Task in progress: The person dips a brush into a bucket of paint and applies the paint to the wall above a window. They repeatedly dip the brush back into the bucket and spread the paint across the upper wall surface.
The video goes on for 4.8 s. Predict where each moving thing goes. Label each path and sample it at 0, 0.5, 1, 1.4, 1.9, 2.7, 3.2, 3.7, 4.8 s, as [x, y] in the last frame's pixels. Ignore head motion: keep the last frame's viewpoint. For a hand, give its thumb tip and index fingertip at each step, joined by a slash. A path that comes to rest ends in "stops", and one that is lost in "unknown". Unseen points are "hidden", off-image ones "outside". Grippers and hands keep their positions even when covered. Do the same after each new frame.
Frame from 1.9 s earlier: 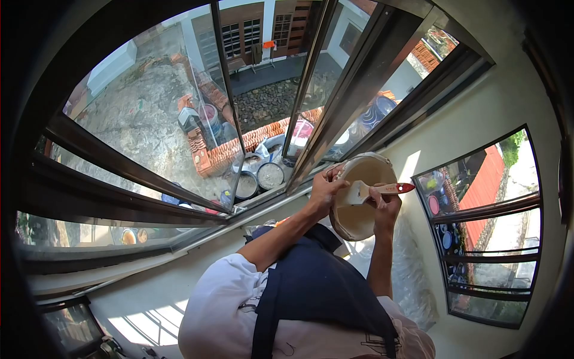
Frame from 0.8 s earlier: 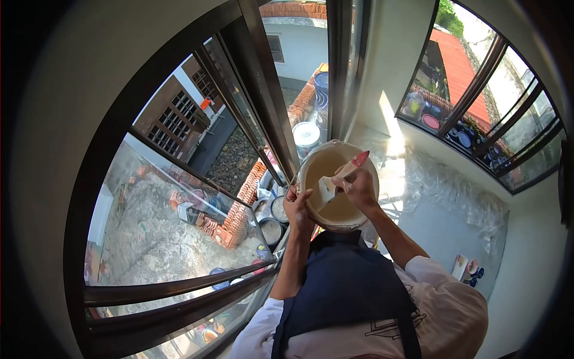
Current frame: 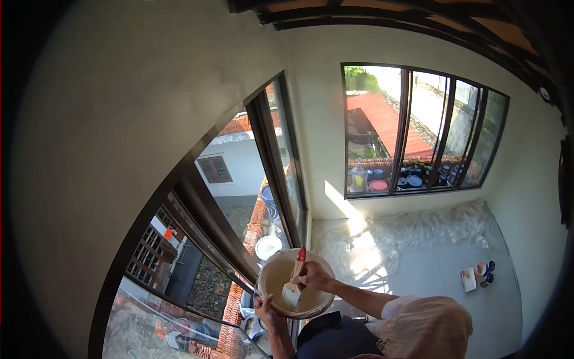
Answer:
white paint bucket: [295, 284] [305, 282] [305, 283] [281, 293] [247, 313] [247, 317] [240, 320] [238, 326] [235, 324]
paintbrush with red-tipped wooden handle: [297, 274] [309, 271] [329, 255] [305, 190] hidden outside hidden hidden hidden
left hand: [271, 297]/[265, 299] [273, 293]/[272, 287] [273, 294]/[269, 288] [257, 304]/[252, 308] [228, 332]/[220, 331] [228, 336]/[221, 337] [224, 340]/[220, 343] [223, 344]/[220, 351] [222, 343]/[218, 346]
right hand: [293, 280]/[297, 280] [306, 276]/[311, 272] [329, 252]/[330, 252] [319, 178]/[319, 176] unknown

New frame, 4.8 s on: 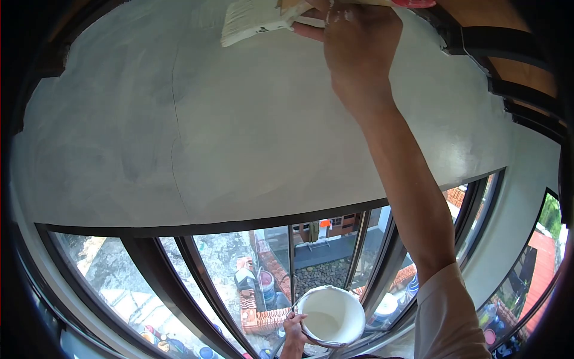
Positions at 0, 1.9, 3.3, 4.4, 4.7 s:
white paint bucket: [329, 316] [332, 321] [334, 322] [332, 323] [342, 333]
paintbrush with red-tipped wooden handle: [305, 7] hidden [226, 182] [290, 204] [204, 293]
right hand: outside [151, 29]/[157, 23] [208, 188]/[211, 172] [254, 209]/[262, 194] [192, 286]/[194, 283]

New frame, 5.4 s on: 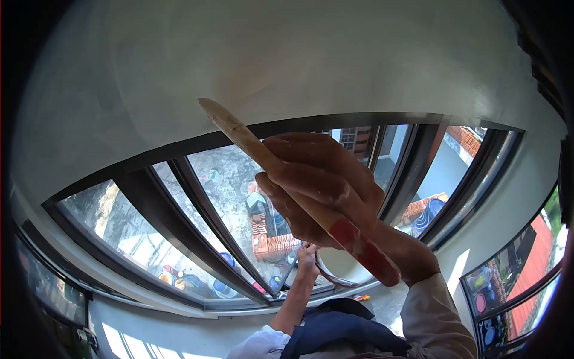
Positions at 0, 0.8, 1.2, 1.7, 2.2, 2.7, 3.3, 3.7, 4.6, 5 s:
white paint bucket: [343, 266] [358, 263] [361, 259] [366, 264] [371, 263] [377, 265] [378, 266] [379, 267] [371, 262] [359, 257]
paintbrush with red-tipped wooden handle: [291, 184] [427, 128] [430, 95] [529, 140] [392, 268] [379, 266] [384, 265] [378, 261] [372, 254] [360, 249]
left hand: [321, 242]/[317, 239] [332, 253]/[330, 246] [334, 252]/[332, 247] [339, 255]/[339, 245] [343, 253]/[342, 246] [350, 254]/[349, 249] [351, 256]/[350, 251] [352, 255]/[351, 252] [343, 255]/[342, 248] [331, 253]/[330, 241]
right hand: [258, 186]/[274, 166] [410, 121]/[423, 114] [413, 91]/[433, 87] [526, 130]/[527, 131] [387, 269]/[394, 268] [372, 269]/[375, 269] [376, 268]/[381, 269] [372, 260]/[377, 261] [373, 249]/[369, 250] [355, 250]/[356, 248]

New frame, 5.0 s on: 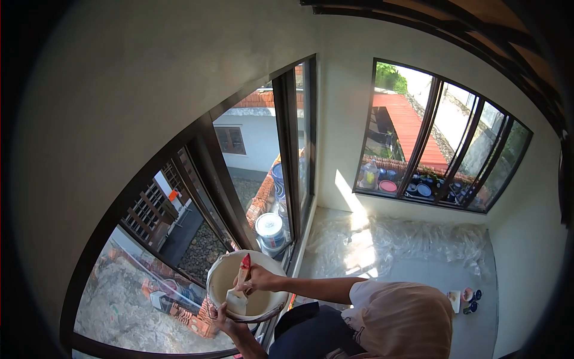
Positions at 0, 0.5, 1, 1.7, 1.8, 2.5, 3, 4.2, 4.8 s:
white paint bucket: [248, 286] [243, 286] [228, 293] [224, 299] [224, 300] [225, 301] [227, 304] [229, 295] [223, 296]
paintbrush with red-tipped wooden handle: [240, 283] [235, 280] [225, 270] hidden hidden hidden hidden hidden hidden
left hand: [225, 307]/[216, 298] [219, 306]/[212, 299] [212, 311]/[208, 316] stops
right hand: [237, 289]/[237, 284] [231, 282]/[234, 280] [222, 268]/[222, 264] unknown

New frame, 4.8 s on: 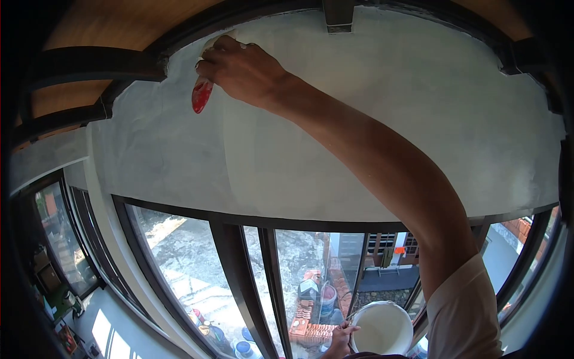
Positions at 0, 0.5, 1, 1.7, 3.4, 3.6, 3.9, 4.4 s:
white paint bucket: [381, 330] [382, 334] [387, 335] [385, 337] [374, 339] [371, 342] [367, 345] [373, 341]
paintbrush with red-tipped wooden handle: [209, 70] [252, 39] [294, 31] [276, 42] hidden hidden hidden [390, 331]
right hand: [218, 72]/[209, 69] [266, 39]/[251, 37] [307, 35]/[297, 28] [277, 44]/[273, 39] [233, 210]/[230, 204] unknown

